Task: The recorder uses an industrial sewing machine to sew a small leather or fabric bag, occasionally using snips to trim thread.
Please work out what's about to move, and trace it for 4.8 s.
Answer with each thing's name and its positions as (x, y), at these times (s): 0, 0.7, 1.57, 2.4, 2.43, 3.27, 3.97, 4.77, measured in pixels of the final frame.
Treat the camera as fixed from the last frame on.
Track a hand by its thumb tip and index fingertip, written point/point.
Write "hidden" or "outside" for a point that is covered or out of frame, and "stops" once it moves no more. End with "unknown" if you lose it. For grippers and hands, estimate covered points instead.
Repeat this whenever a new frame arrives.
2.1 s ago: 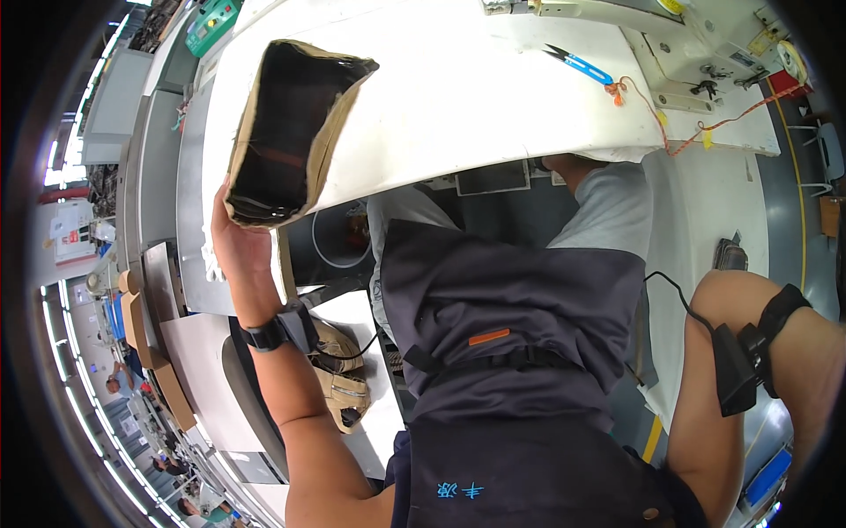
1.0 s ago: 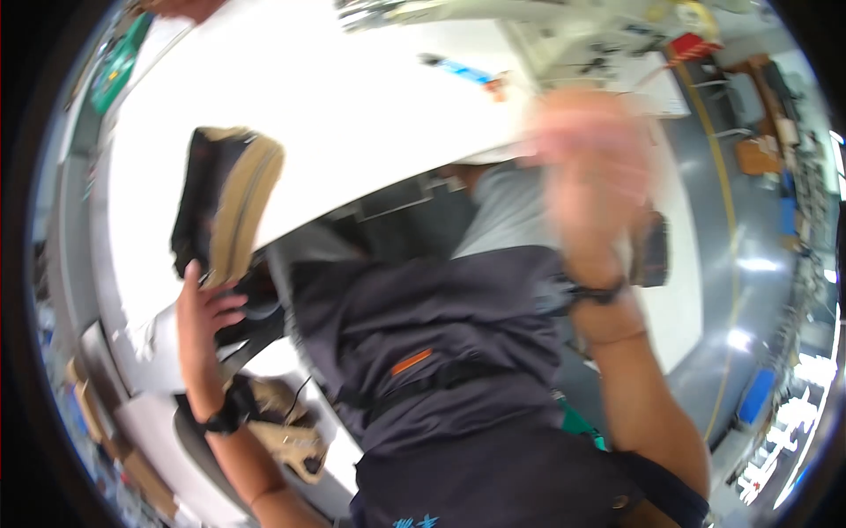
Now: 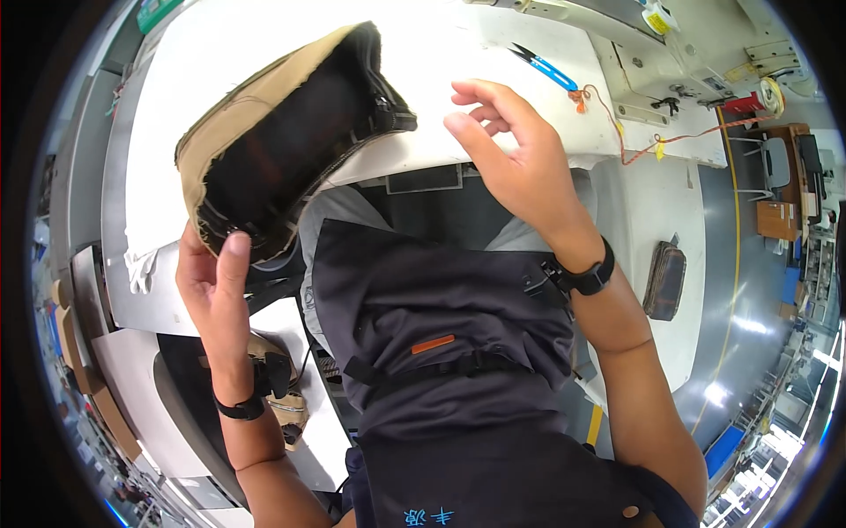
tan pouch with dark lining: (284, 143) (306, 135) (215, 40) outside stops
left hand: (236, 235)/(222, 201) (223, 204)/(239, 190) (159, 88)/(163, 109) (357, 119)/(338, 119) (369, 127)/(349, 125) (439, 178)/(431, 169) (376, 96)/(399, 98) (128, 335)/(132, 328)
right hand: (449, 123)/(459, 90) (404, 84)/(406, 105) (420, 107)/(413, 117) (412, 126)/(411, 128) (408, 127)/(409, 127) (445, 164)/(446, 153) (479, 112)/(453, 101) (491, 81)/(476, 73)

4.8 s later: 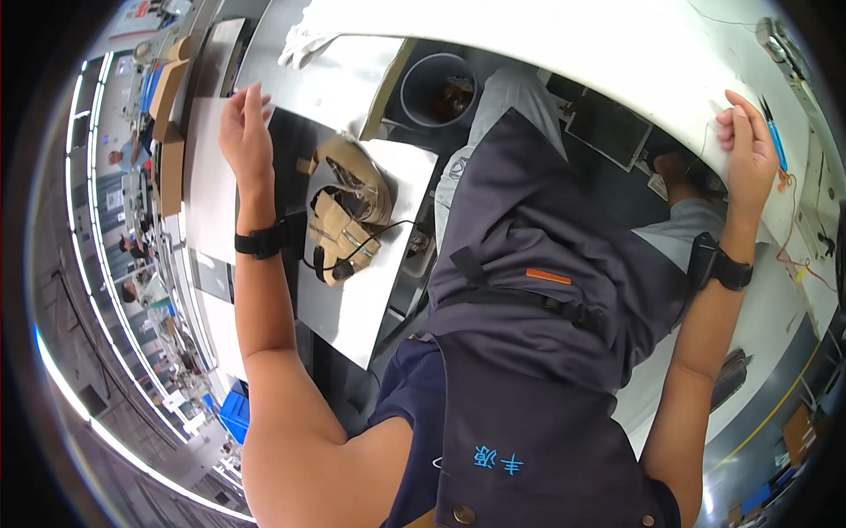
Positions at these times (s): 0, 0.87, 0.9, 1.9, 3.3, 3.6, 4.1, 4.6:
tan zippered gusset loop: (340, 238) (347, 220) (345, 215) (285, 211) (691, 106) (682, 98) (687, 131) (672, 49)
left hand: (251, 93)/(259, 91) (350, 220)/(341, 219) (350, 220)/(343, 219) (238, 212)/(244, 205) (688, 109)/(688, 90) (651, 181)/(648, 164) (649, 185)/(643, 161) (619, 55)/(618, 41)
right hand: (733, 108)/(724, 92) (736, 109)/(725, 129) (736, 110)/(726, 130) (727, 101)/(717, 123) (642, 168)/(634, 155) (682, 174)/(668, 148) (748, 188)/(733, 150) (719, 129)/(697, 114)

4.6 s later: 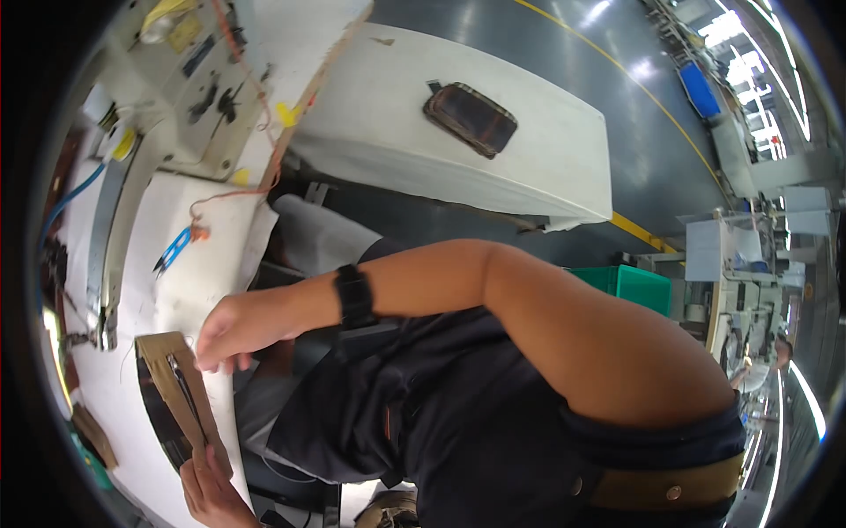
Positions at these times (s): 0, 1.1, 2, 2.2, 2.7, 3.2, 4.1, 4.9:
tan fabric panel with white label: (471, 119) (468, 117) (417, 147) (373, 224) (269, 499) (247, 522) (214, 465) (213, 473)
left hand: (211, 451)/(202, 447) (206, 455)/(201, 451) (244, 430)/(225, 417) (348, 416)/(277, 387) (263, 486)/(261, 486) (178, 437)/(175, 408) (186, 423)/(185, 429) (187, 438)/(182, 443)
right hand: (202, 363)/(207, 368) (458, 130)/(471, 128) (440, 118)/(439, 113) (333, 385)/(325, 378) (275, 442)/(267, 432) (253, 473)/(243, 466) (184, 405)/(190, 397) (193, 413)/(188, 390)

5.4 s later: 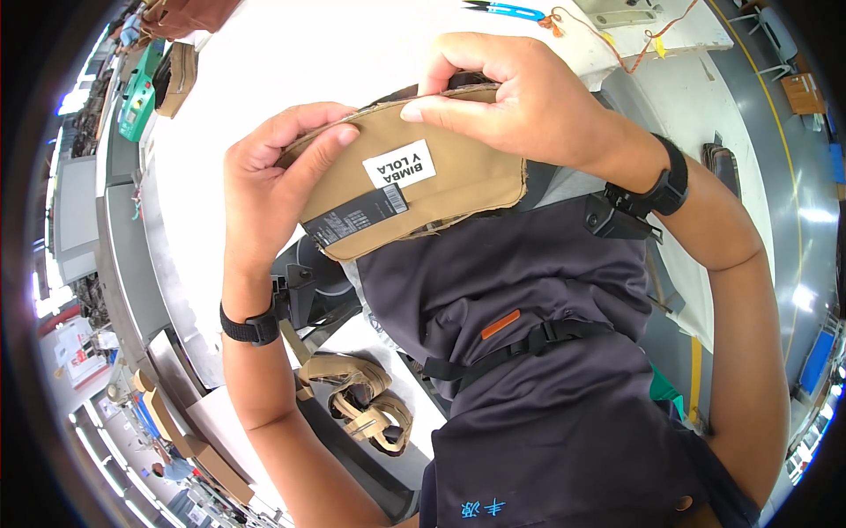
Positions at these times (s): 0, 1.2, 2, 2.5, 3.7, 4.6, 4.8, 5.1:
tan zippered gusset loop: (397, 92) hidden hidden (413, 89) hidden hidden hidden (430, 62)
tan fabric panel with white label: (410, 174) (368, 64) (372, 49) (358, 46) hidden hidden hidden (370, 26)
left hand: (343, 132)/(346, 113) outside outside outside (388, 319)/(392, 318) (462, 343)/(442, 343) (457, 348)/(434, 353) (373, 224)/(363, 203)
right hand: (415, 114)/(441, 98) (405, 4)/(395, 25) outside/(403, 18) outside/(388, 24) outside unknown

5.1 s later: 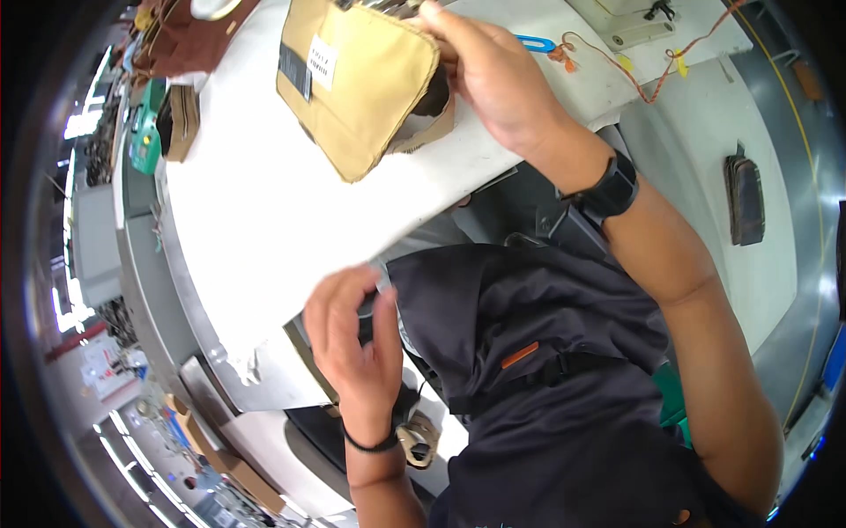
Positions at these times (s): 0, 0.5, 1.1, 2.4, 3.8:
tan zippered gusset loop: (426, 119) (389, 113) (413, 139) (391, 143) (369, 132)
tan fabric panel with white label: (354, 86) (333, 60) (336, 66) (342, 60) (325, 35)
left hand: (386, 293)/(372, 278) (360, 84)/(359, 40) (381, 112)/(384, 70) (302, 46)/(293, 34) (321, 58)/(339, 26)
right hand: (422, 19)/(390, 41) (400, 97)/(372, 78) (432, 130)/(387, 80) (406, 117)/(398, 95) (362, 64)/(354, 63)

